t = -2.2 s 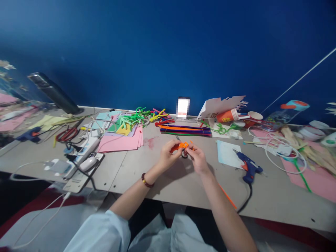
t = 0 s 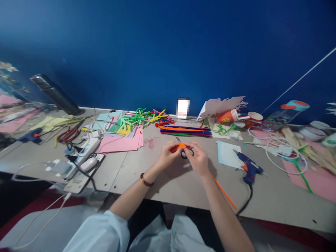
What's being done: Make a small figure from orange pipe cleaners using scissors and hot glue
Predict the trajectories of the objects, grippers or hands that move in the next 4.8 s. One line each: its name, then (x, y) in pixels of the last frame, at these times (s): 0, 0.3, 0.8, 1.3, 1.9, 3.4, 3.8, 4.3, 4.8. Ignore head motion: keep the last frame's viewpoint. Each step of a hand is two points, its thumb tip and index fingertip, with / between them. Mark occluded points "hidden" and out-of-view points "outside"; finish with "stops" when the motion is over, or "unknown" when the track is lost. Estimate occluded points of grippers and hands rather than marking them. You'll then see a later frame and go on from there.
twisted orange pipe cleaner figure: (182, 146) (182, 148) (183, 150) (182, 149) (186, 153) (179, 147) (182, 148) (185, 149) (186, 149)
left hand: (183, 148)/(183, 146) (184, 150)/(185, 149) (185, 152)/(186, 154) (185, 151)/(183, 154) (186, 154)/(184, 157) (179, 143)/(180, 151) (181, 146)/(182, 154) (185, 149)/(187, 154) (184, 151)/(185, 153)
right hand: (186, 149)/(184, 146) (186, 150)/(185, 148) (185, 151)/(185, 152) (184, 150)/(183, 150) (188, 152)/(188, 154) (187, 146)/(186, 145) (184, 148)/(183, 147) (186, 148)/(187, 147) (188, 147)/(187, 147)

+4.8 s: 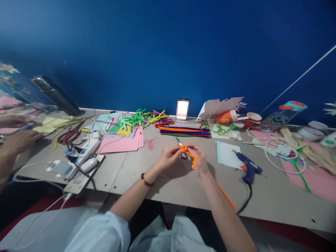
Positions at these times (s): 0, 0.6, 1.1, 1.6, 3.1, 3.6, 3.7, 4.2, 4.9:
left hand: (184, 151)/(185, 153) (183, 152)/(185, 152) (185, 152)/(184, 145) (183, 149)/(182, 149) (181, 146)/(182, 145) (182, 150)/(184, 151) (181, 148)/(182, 149) (181, 147)/(181, 148) (182, 149)/(181, 152)
right hand: (188, 147)/(186, 147) (187, 150)/(186, 151) (188, 148)/(187, 147) (185, 149)/(186, 147) (185, 147)/(187, 144) (189, 146)/(190, 143) (189, 146)/(190, 144) (198, 144)/(193, 138) (191, 153)/(188, 146)

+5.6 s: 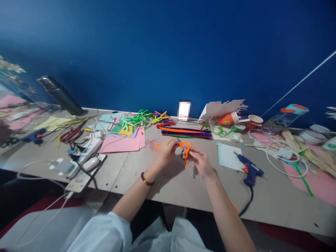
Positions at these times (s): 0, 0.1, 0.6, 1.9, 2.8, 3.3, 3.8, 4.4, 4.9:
twisted orange pipe cleaner figure: (183, 146) (185, 149) (179, 142) (164, 140) (162, 141) (155, 147) (156, 143) (156, 143) (159, 141)
left hand: (178, 145)/(179, 147) (181, 148)/(182, 150) (175, 143)/(177, 145) (162, 132)/(161, 134) (161, 138)/(154, 129) (180, 149)/(184, 147) (182, 150)/(184, 148) (180, 151)/(184, 149) (181, 152)/(184, 152)
right hand: (189, 153)/(183, 148) (195, 150)/(189, 138) (188, 156)/(180, 155) (188, 148)/(188, 154) (193, 149)/(189, 147) (188, 150)/(185, 149) (188, 149)/(185, 148) (186, 150)/(185, 151) (186, 150)/(185, 154)

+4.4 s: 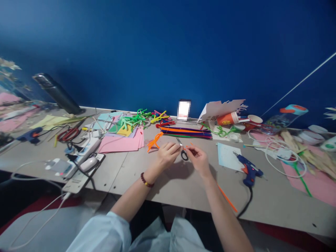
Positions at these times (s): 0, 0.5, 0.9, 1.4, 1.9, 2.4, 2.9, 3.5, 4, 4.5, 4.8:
twisted orange pipe cleaner figure: (155, 143) (159, 141) (160, 140) (155, 143) (153, 159) (152, 160) (154, 162) stops
right hand: (186, 150)/(185, 151) (186, 150)/(185, 154) (188, 148)/(187, 151) (201, 145)/(200, 144) (198, 146)/(197, 143) (190, 152)/(187, 149) (194, 146)/(193, 147) (188, 151)/(184, 150) stops

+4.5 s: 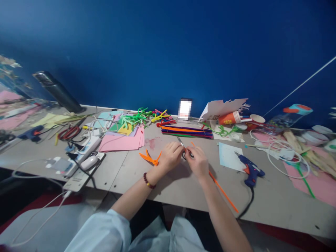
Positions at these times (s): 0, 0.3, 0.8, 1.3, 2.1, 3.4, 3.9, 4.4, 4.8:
right hand: (188, 151)/(184, 150) (189, 151)/(186, 151) (190, 150)/(186, 147) (188, 151)/(183, 150) (203, 146)/(200, 145) (187, 150)/(184, 150) stops

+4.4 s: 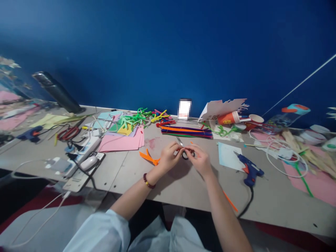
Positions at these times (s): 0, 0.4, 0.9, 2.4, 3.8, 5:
right hand: (188, 150)/(185, 149) (188, 150)/(184, 150) (188, 150)/(185, 149) (187, 152)/(184, 152) (209, 145)/(204, 141) (188, 151)/(184, 151)

